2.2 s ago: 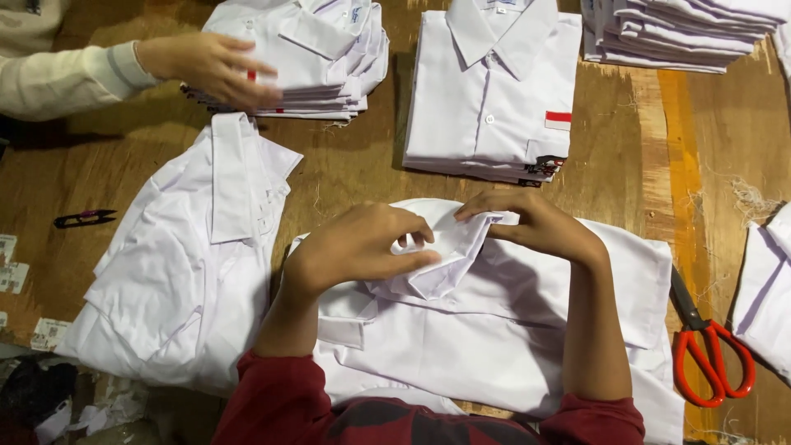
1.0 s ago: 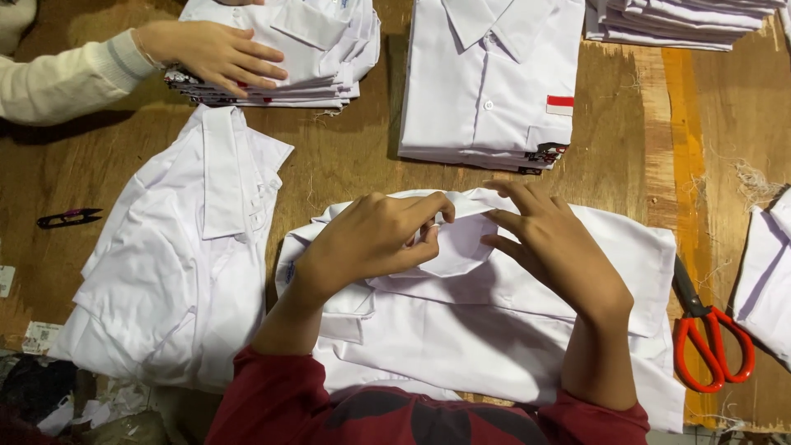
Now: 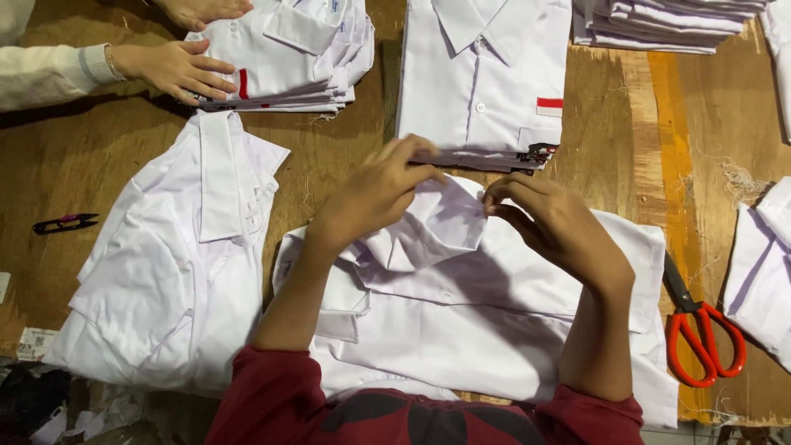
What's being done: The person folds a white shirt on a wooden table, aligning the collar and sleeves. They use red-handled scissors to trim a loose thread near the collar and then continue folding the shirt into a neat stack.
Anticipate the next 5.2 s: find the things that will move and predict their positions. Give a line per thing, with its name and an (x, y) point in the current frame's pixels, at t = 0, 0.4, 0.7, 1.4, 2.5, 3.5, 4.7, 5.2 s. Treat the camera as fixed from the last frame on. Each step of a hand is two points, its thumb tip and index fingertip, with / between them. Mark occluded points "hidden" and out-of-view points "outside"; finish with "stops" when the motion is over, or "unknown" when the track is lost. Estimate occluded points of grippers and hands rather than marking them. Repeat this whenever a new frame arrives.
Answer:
white short-sleeved shirt: (472, 299) (475, 297) (474, 297) (481, 292) (468, 293) (489, 278) stops
red-handled scissors: (693, 316) (693, 316) (693, 316) (690, 315) (546, 232) (514, 254) (508, 257) (530, 246)
left hand: (410, 189)/(434, 183) (485, 220)/(478, 182) (480, 203)/(485, 193) (485, 218)/(494, 227) (472, 198)/(462, 186) (463, 200)/(461, 189) (465, 209)/(466, 181) (466, 207)/(459, 185)
right hand: (490, 213)/(491, 209) (498, 194)/(502, 193) (519, 177)/(524, 173) (690, 340)/(723, 317) (534, 252)/(556, 222) (484, 297)/(520, 239) (489, 276)/(509, 248) (504, 267)/(531, 237)

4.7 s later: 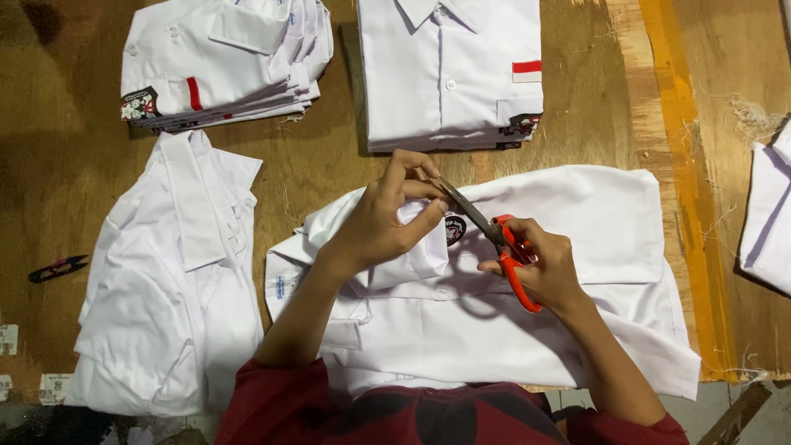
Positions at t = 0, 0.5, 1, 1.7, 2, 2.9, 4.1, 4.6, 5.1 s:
red-handled scissors: (501, 244) (522, 230) (510, 228) (507, 240) (508, 238) (535, 215) (497, 247) stops
left hand: (439, 209)/(434, 179) (438, 208)/(426, 186) (429, 216)/(417, 191) (464, 265)/(462, 226) (462, 263)/(462, 220) (465, 242)/(463, 238) (432, 221)/(435, 214) (431, 222)/(431, 217) (429, 225)/(431, 219)
right hand: (483, 265)/(502, 233) (498, 256)/(523, 218) (487, 281)/(513, 206) (465, 256)/(485, 224) (472, 252)/(488, 223) (489, 232)/(505, 208) (476, 273)/(502, 231) stops

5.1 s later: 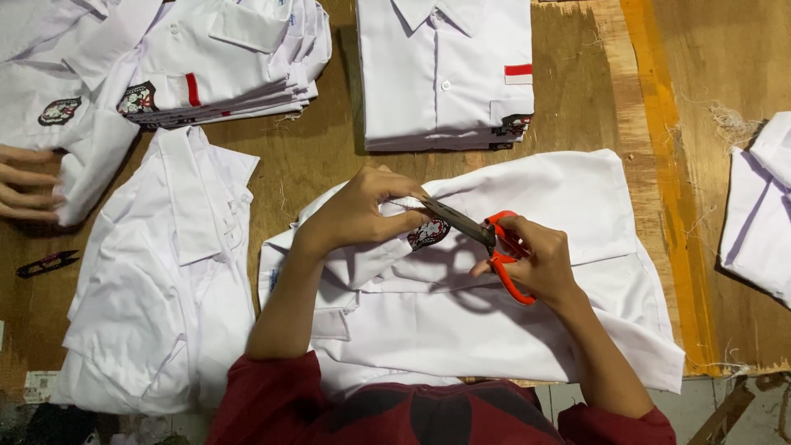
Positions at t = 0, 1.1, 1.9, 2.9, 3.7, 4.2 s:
white short-sleeved shirt: (462, 279) (470, 283) (480, 278) (476, 281) (492, 288) (472, 266)
red-handled scissors: (491, 241) (676, 232) (688, 225) (699, 239) stops
left hand: (426, 218)/(428, 212) (440, 216)/(448, 196) (501, 264)/(516, 254) (416, 205)/(416, 207) (580, 156)/(552, 170) (531, 123)/(516, 149)
right hand: (469, 263)/(493, 231) (661, 237)/(690, 237) (665, 238)/(706, 216) (645, 172)/(650, 160) (611, 154)/(624, 104) (568, 205)/(609, 130)

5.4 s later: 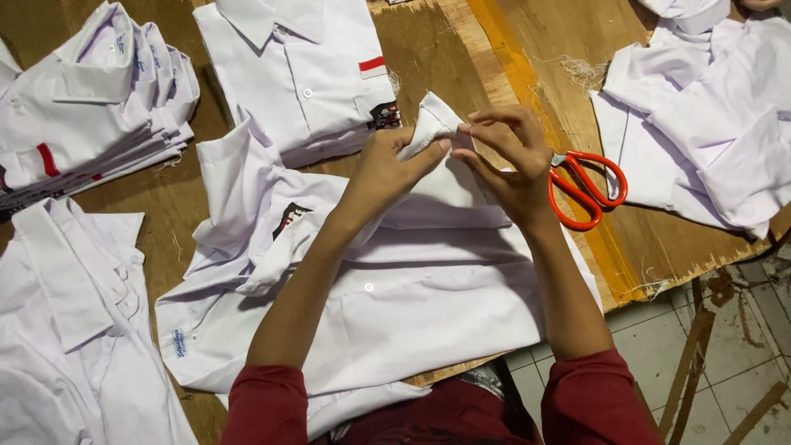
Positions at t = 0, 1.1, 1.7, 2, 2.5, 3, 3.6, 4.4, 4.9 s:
left hand: (450, 145)/(423, 172) (395, 109)/(385, 133) (333, 72)/(321, 74) (464, 176)/(456, 127) (423, 148)/(426, 135) (452, 221)/(459, 212) (500, 257)/(501, 204) (500, 257)/(500, 204) (491, 253)/(499, 221)
right hand: (452, 148)/(461, 125) (534, 91)/(494, 114) (477, 142)/(476, 164) (469, 150)/(465, 160) (510, 164)/(509, 160) (528, 133)/(528, 126) (587, 203)/(580, 187) (553, 210)/(577, 189) (543, 202)/(540, 193)

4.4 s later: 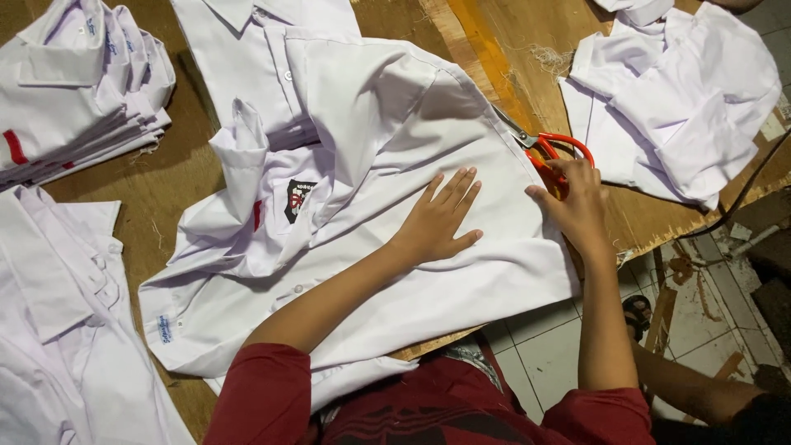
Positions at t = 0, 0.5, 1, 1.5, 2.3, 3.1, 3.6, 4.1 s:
white short-sleeved shirt: (373, 229) (366, 228) (365, 239) (366, 234) (358, 239) (339, 262) (356, 263) (357, 252)
left hand: (480, 234)/(479, 184) (473, 230)/(478, 200) (315, 226)/(309, 192) (302, 252)/(278, 210) (280, 251)/(282, 222) (258, 252)/(241, 228) (241, 248)/(234, 220) (198, 262)/(208, 274)
right hand: (528, 188)/(549, 168) (519, 180)/(516, 171) (423, 189)/(418, 182) (408, 166)/(406, 165) (467, 117)/(465, 103) (371, 156)/(375, 129) (463, 155)/(454, 158) (508, 144)/(475, 127)

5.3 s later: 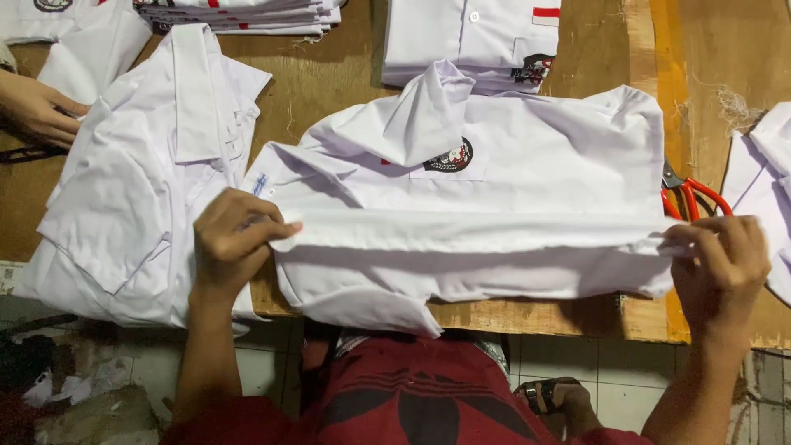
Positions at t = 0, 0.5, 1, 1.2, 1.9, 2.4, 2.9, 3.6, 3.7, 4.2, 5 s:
left hand: (280, 212)/(293, 227) (318, 186)/(308, 166) (278, 227)/(292, 240) (284, 236)/(295, 239) (296, 241)/(306, 240) (295, 238)/(306, 239) (292, 237)/(306, 238) (277, 243)/(300, 231) (294, 249)/(295, 230) (289, 165)/(283, 165) (408, 282)/(409, 269)
right hand: (669, 226)/(676, 233) (629, 225)/(650, 233) (651, 256)/(651, 260) (642, 282)/(636, 276) (532, 238)/(530, 232) (503, 194)/(501, 179) (486, 184)/(487, 178) (535, 291)/(525, 256) (545, 285)/(539, 256) (589, 247)/(593, 242) (627, 253)/(630, 242)

